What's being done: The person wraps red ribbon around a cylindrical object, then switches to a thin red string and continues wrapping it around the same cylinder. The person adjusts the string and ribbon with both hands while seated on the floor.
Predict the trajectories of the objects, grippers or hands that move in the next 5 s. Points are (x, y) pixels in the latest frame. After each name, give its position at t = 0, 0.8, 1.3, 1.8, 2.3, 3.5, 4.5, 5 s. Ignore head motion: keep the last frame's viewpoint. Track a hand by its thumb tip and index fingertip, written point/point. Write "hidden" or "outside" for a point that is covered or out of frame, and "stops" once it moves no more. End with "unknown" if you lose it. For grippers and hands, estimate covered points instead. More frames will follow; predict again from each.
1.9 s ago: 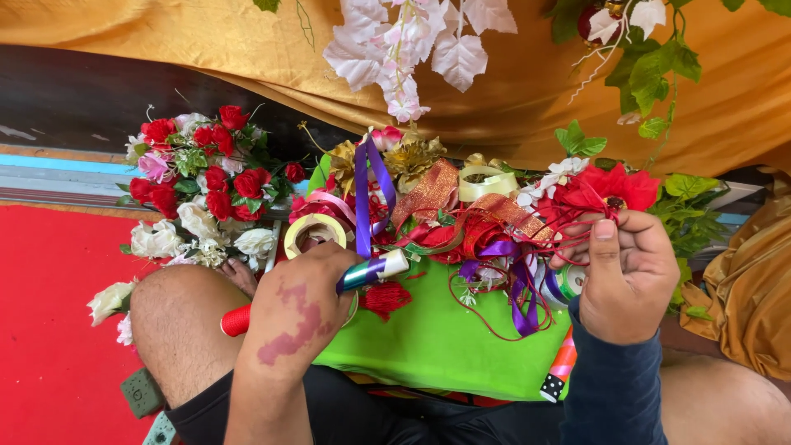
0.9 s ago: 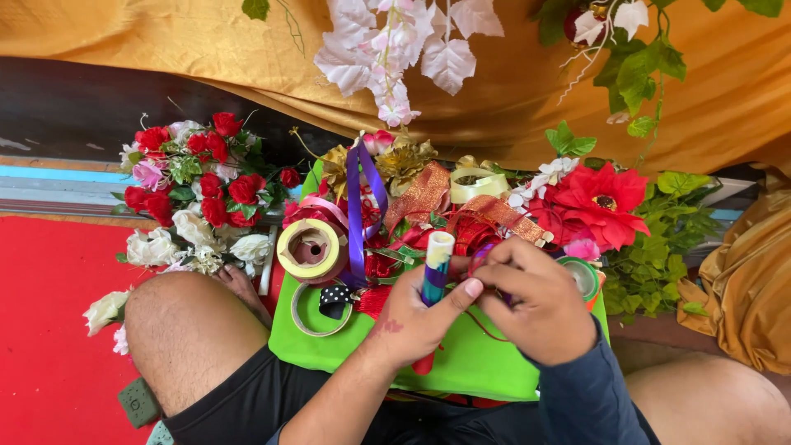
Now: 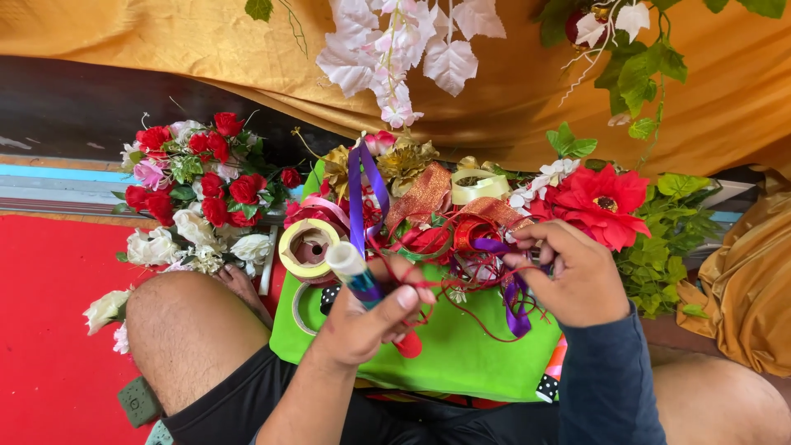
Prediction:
tube wrapped in red and teal ribbon: (373, 298) (316, 295) (395, 297) (374, 284) (373, 287) (335, 276) (356, 290) (388, 298)
looped bundle of red string: (451, 274) (401, 254) (448, 268) (437, 260) (411, 254) (391, 258) (393, 269) (446, 322)
left hand: (411, 291)/(428, 290) (298, 254)/(309, 261) (448, 287)/(450, 245) (417, 268)/(410, 264) (418, 268)/(429, 251) (362, 245)/(377, 260) (404, 279)/(403, 281) (429, 300)/(433, 308)
right hand: (512, 258)/(514, 238) (515, 264)/(519, 253) (477, 285)/(480, 276) (487, 288)/(490, 261) (487, 295)/(483, 288) (582, 273)/(574, 278) (412, 326)/(428, 247) (461, 358)/(426, 265)

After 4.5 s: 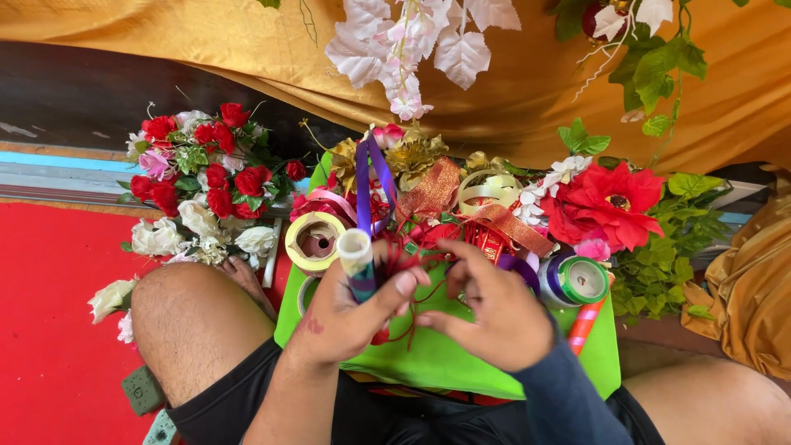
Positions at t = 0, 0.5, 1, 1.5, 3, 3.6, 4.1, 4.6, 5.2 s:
tube wrapped in red and teal ribbon: (363, 286) (396, 295) (357, 279) (290, 268) (370, 278) (397, 276) (437, 285) (427, 278) (445, 274)
looped bundle of red string: (402, 266) (455, 321) (478, 267) (405, 162) (403, 173) stops
thin red string: (491, 328) (491, 328) (491, 328) (491, 328) (479, 284) (461, 307) (480, 303) (482, 291) (491, 275)
short purple satin ribbon: (519, 269) (519, 269) (519, 269) (519, 269) (519, 269) (519, 269) (519, 269) (523, 291) (523, 292)
left hand: (413, 276)/(411, 278) (438, 298)/(441, 306) (409, 273)/(426, 223) (320, 239)/(330, 223) (415, 275)/(412, 276) (440, 276)/(444, 262) (478, 281)/(478, 276) (475, 263)/(474, 260) (493, 279)/(489, 247)
right hand: (418, 323)/(436, 244) (470, 358)/(434, 263) (473, 228)/(458, 221) (424, 169)/(412, 128) (559, 308)/(545, 307) (498, 281)/(491, 269) (503, 258)/(499, 252) (505, 263)/(505, 258) (500, 267)/(500, 263)

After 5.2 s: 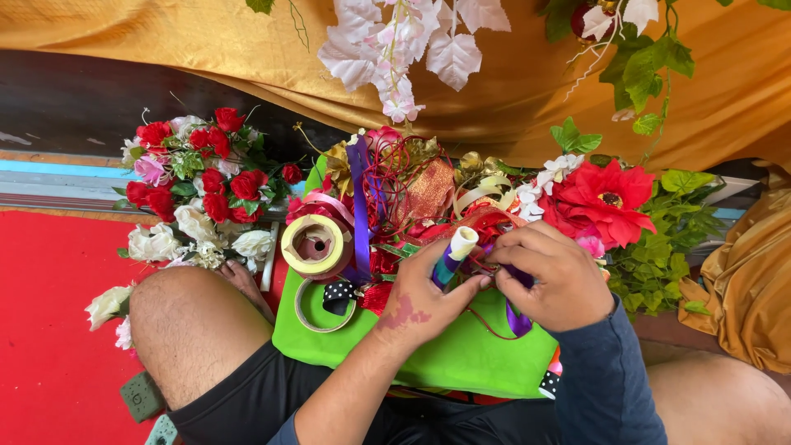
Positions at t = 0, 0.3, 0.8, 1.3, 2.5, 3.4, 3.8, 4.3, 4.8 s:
tube wrapped in red and teal ribbon: (441, 274) (435, 272) (418, 264) (418, 278) (388, 283) (375, 273) (405, 277) (414, 287) (422, 288)
thin red string: (487, 274) (480, 270) (484, 256) (514, 256) (468, 292) (497, 295) (486, 284) (474, 300) (481, 301)
short purple satin ribbon: (515, 290) (515, 287) (508, 305) stops
left hand: (489, 278)/(484, 247) (475, 268)/(472, 251) (449, 253)/(444, 239) (463, 262)/(455, 248) (432, 291)/(451, 250) (412, 253)/(425, 261) (448, 276)/(438, 249) (456, 284)/(455, 282) (459, 292)/(458, 293)
right hand: (496, 267)/(495, 262) (494, 264)/(496, 261) (516, 256)/(512, 254) (581, 275)/(590, 263) (493, 288)/(491, 294) (725, 322)/(670, 326) (525, 283)/(520, 286) (481, 267)/(485, 272) (502, 263)/(502, 254)

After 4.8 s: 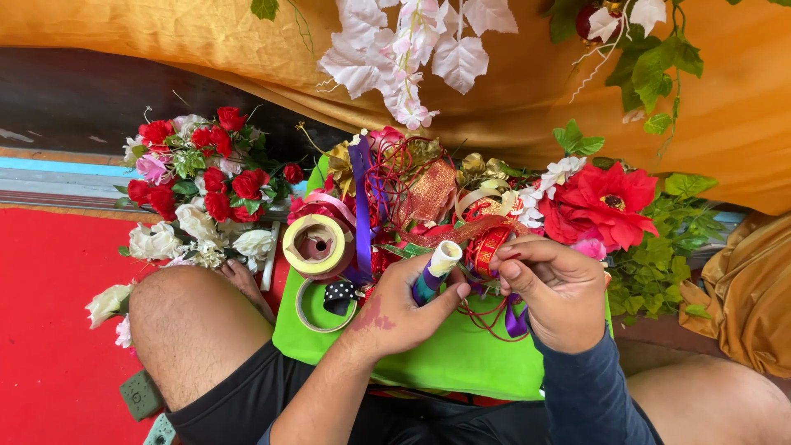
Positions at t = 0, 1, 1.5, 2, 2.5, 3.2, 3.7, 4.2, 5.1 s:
tube wrapped in red and teal ribbon: (424, 289) (373, 284) (404, 301) (380, 266) (401, 276) (409, 278) (412, 274) (421, 278) (428, 284)
thin red string: (483, 303) (440, 297) (469, 315) (551, 281) (469, 294) (473, 279) (518, 257) (513, 263) (482, 287)
left hand: (461, 294)/(460, 295) (419, 270)/(423, 266) (459, 305)/(467, 284) (422, 251)/(419, 259) (444, 263)/(448, 257) (445, 267)/(445, 269) (446, 264)/(440, 267) (462, 281)/(453, 252) (447, 272)/(466, 275)
right hand: (504, 265)/(504, 256) (473, 309)/(427, 297) (496, 295)/(494, 304) (766, 337)/(713, 350) (491, 286)/(498, 295) (515, 254)/(502, 270) (576, 253)/(597, 248) (544, 258)/(550, 245) (488, 270)/(493, 257)

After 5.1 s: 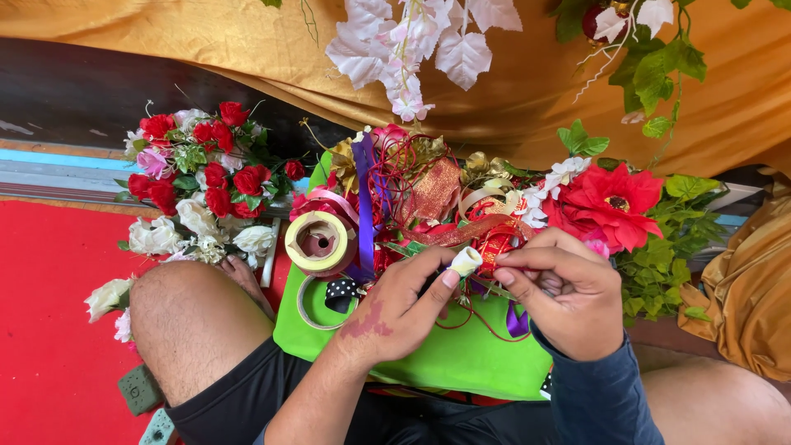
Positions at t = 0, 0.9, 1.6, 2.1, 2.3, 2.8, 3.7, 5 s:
tube wrapped in red and teal ribbon: (433, 283) (406, 294) (390, 286) (391, 290) (391, 289) (393, 287) (384, 283) (384, 277)
thin red string: (487, 287) (478, 296) (481, 287) (478, 297) (481, 298) (484, 296) (470, 298) (468, 289)
left hand: (452, 271)/(471, 275) (467, 284)/(460, 272) (464, 280)/(454, 268) (469, 295)/(449, 289) (475, 300)/(454, 294) (475, 301)/(460, 287) (466, 284)/(452, 266) (461, 275)/(451, 251)
right hand: (493, 270)/(498, 257) (479, 280)/(482, 276) (485, 284)/(489, 278) (488, 284)/(483, 279) (487, 278)/(486, 275) (487, 270)/(486, 275) (476, 304)/(476, 307) (472, 298)/(478, 307)

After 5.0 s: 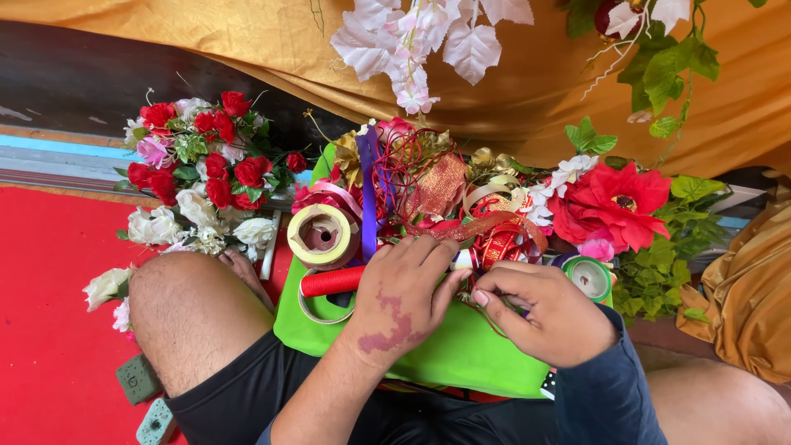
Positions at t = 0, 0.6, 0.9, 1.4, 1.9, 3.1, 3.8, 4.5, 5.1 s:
tube wrapped in red and teal ribbon: (388, 273) (407, 284) (406, 278) (402, 279) (406, 283) (392, 280) (402, 280) (395, 280) (406, 291)
thin red string: (473, 287) (495, 289) (493, 280) (475, 274) (490, 285) (476, 289) (485, 272) (474, 284) (486, 283)
left hand: (467, 273)/(456, 248) (490, 299)/(473, 281) (483, 292)/(481, 255) (463, 269)/(467, 243) (486, 295)/(480, 257) (457, 272)/(454, 258) (470, 285)/(470, 262) (460, 271)/(459, 256) (477, 303)/(472, 277)
right hand: (477, 296)/(482, 306) (502, 259)/(503, 266) (496, 261)/(493, 272) (482, 293)/(482, 297) (497, 272)/(500, 285) (486, 290)/(486, 293) (492, 272)/(482, 272) (481, 298)/(477, 296) (486, 264)/(487, 263)

